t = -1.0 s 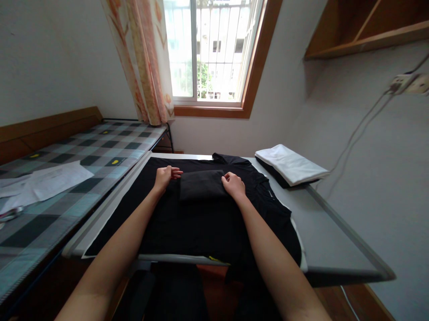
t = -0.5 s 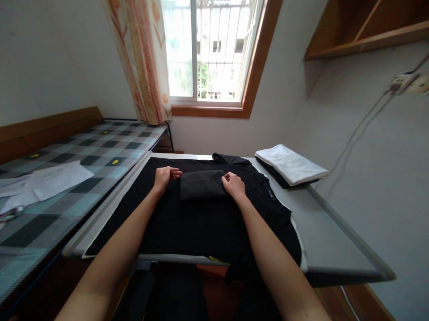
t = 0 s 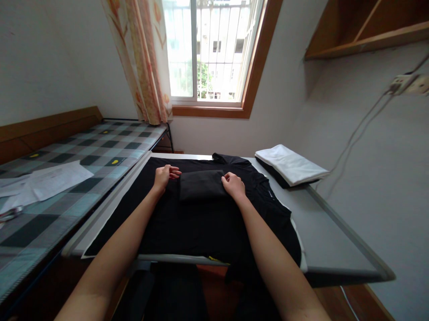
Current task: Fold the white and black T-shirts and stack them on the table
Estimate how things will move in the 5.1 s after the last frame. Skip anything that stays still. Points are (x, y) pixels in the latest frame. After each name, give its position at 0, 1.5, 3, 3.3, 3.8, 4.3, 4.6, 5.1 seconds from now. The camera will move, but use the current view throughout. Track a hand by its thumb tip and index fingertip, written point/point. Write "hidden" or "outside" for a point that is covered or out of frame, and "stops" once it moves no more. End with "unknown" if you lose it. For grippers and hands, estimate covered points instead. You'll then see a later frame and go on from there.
left hand: (171, 166)/(178, 170) (170, 166)/(179, 169) (172, 172)/(181, 170) (174, 169)/(179, 166) (206, 191)/(203, 174) (207, 192)/(203, 176) (206, 193)/(202, 176) (201, 185)/(198, 176)
right hand: (223, 178)/(223, 180) (223, 178)/(223, 180) (223, 178)/(223, 180) (223, 178)/(223, 180) (225, 175)/(224, 178) (225, 175)/(225, 177) (206, 175)/(209, 170) (209, 179)/(211, 171)

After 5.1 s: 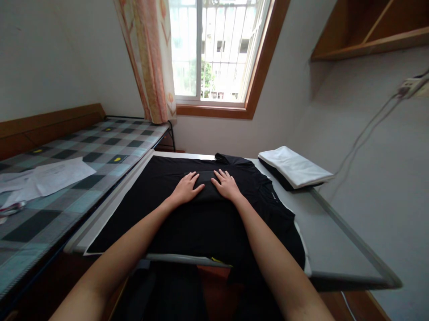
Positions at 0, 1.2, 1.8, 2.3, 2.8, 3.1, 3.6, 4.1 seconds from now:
left hand: (204, 185)/(201, 176) (186, 175)/(182, 174) (185, 176)/(185, 176) (188, 175)/(186, 172) (191, 176)/(189, 171) stops

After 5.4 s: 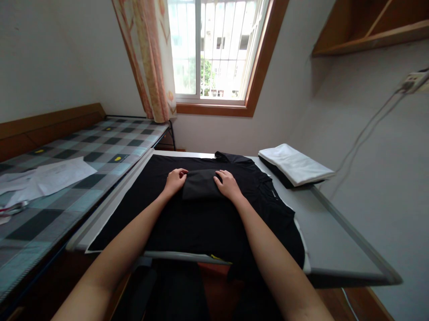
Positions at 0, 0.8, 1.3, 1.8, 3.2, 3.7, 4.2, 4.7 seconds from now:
folded black T-shirt: (203, 185) (204, 184) (205, 183) (207, 183) (205, 182) (205, 180) (205, 179) (244, 174)
left hand: (186, 175)/(188, 173) (205, 186)/(204, 173) (206, 188)/(207, 176) (210, 201)/(213, 192) (205, 200)/(211, 194) (206, 190)/(210, 188) (199, 187)/(205, 183) (195, 173)/(192, 178)
right hand: (214, 177)/(215, 172) (207, 178)/(208, 171) (212, 175)/(210, 173) (230, 166)/(226, 168) (224, 200)/(217, 193) (219, 191)/(214, 184) (212, 188)/(207, 180) (249, 160)/(249, 160)

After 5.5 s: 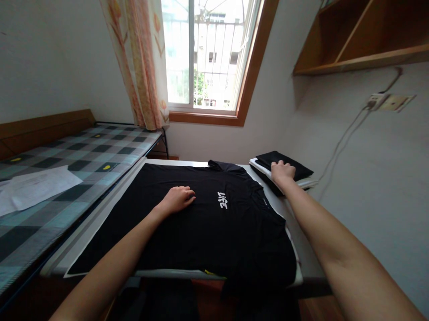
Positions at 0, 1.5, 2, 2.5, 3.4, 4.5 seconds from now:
black LIFE T-shirt layered with white shirt: (194, 213) (195, 212) (197, 209) (197, 191) (196, 189) (196, 186)
left hand: (194, 198)/(195, 197) (187, 191)/(182, 180) (188, 189)/(182, 178) (189, 176)/(184, 168) (171, 182)/(165, 176) (181, 187)/(175, 178)
right hand: (270, 168)/(273, 166) (229, 190)/(233, 183) (229, 199)/(233, 188) (225, 184)/(229, 176) (234, 185)/(238, 179) (232, 189)/(235, 181)

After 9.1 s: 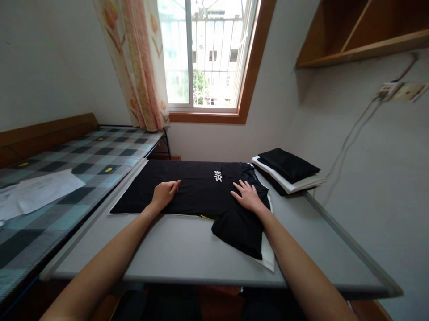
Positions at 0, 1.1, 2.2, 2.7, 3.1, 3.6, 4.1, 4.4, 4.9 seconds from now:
left hand: (180, 182)/(176, 191) (184, 193)/(184, 186) (181, 193)/(180, 184) (178, 189)/(173, 179) (181, 191)/(177, 181) (184, 194)/(184, 185) unknown

